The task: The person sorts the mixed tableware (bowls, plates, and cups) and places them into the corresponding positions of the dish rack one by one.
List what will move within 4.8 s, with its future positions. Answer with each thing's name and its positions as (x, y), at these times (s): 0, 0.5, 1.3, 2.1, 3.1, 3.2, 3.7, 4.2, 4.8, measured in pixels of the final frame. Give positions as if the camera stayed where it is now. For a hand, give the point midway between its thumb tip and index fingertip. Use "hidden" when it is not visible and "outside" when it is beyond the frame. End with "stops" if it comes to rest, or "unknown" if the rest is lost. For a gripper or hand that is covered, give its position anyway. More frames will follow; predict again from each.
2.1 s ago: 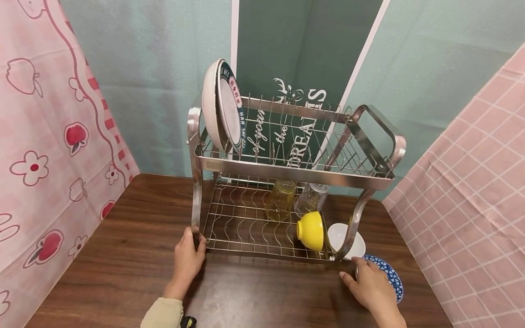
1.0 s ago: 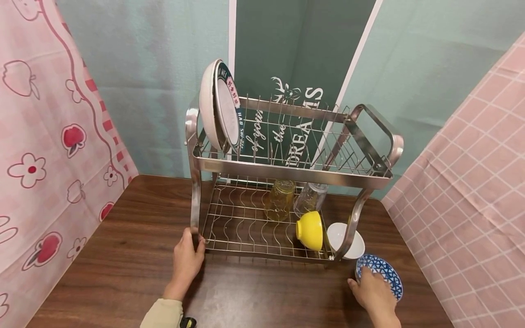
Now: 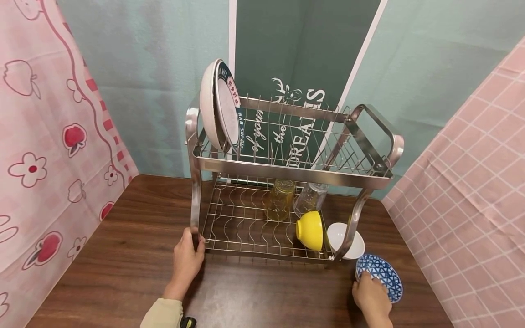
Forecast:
patterned bowl with blue interior: (381, 275) (384, 276) (391, 265) (382, 264) (358, 272) (355, 272) (345, 271) (335, 258) (322, 252)
right hand: (368, 283) (378, 283) (391, 280) (386, 277) (368, 278) (366, 277) (355, 275) (348, 265) (337, 255)

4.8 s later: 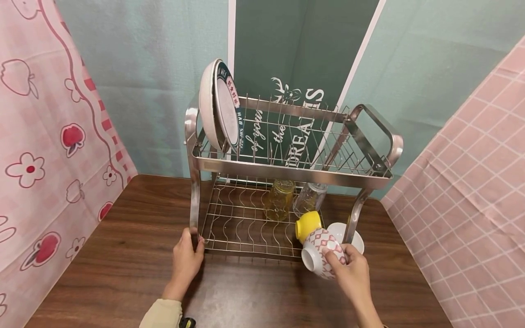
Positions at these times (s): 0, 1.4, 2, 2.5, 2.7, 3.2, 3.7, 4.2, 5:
patterned bowl with blue interior: (322, 252) (298, 232) stops
right hand: (336, 255) (310, 232) (308, 230) (306, 227) (307, 226) (308, 227) (309, 229) (309, 234) (306, 247)

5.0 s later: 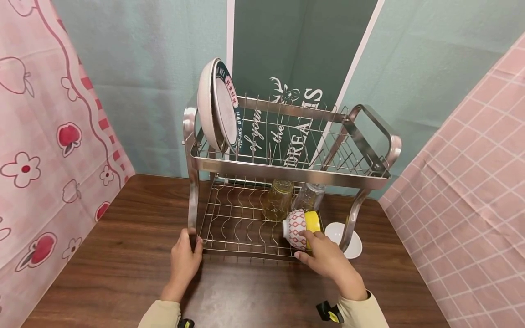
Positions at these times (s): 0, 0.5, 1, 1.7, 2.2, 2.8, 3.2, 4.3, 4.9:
right hand: (304, 247) (307, 255) (312, 261) (323, 272) (332, 277) (347, 278) (352, 270) (347, 264) (344, 264)

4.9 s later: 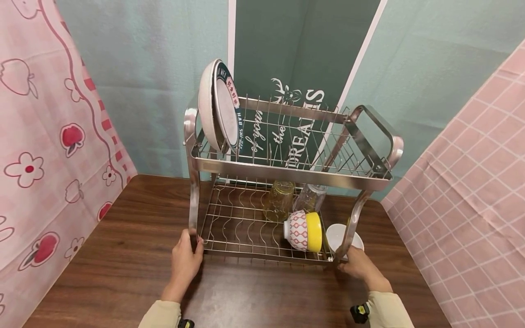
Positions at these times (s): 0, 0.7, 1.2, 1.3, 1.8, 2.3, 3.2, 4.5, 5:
plain white bowl: (345, 241) (345, 241) (346, 238) (347, 237) (349, 231) (355, 234) (368, 251) (353, 267) (348, 274)
right hand: (345, 266) (346, 261) (348, 259) (349, 257) (353, 256) (356, 255) (366, 261) (365, 275) (360, 280)

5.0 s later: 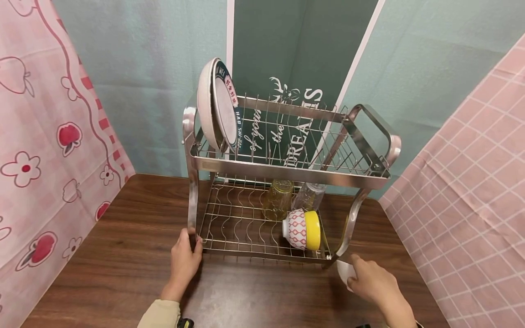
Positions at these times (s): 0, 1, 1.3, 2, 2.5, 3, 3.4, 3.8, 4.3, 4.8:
plain white bowl: (347, 272) (334, 271) (327, 269) (319, 260) (313, 258) (303, 257) (296, 249) (289, 240) (282, 234) (283, 230)
right hand: (358, 278) (343, 273) (338, 274) (326, 262) (322, 260) (313, 256) (307, 247) (300, 238) (293, 234) (293, 230)

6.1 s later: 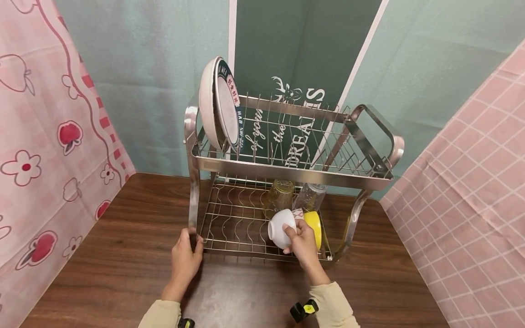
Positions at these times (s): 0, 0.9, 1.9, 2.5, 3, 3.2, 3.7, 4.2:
right hand: (291, 227) (288, 228) (294, 234) (294, 240) (294, 243) (294, 243) (298, 245) (305, 249)

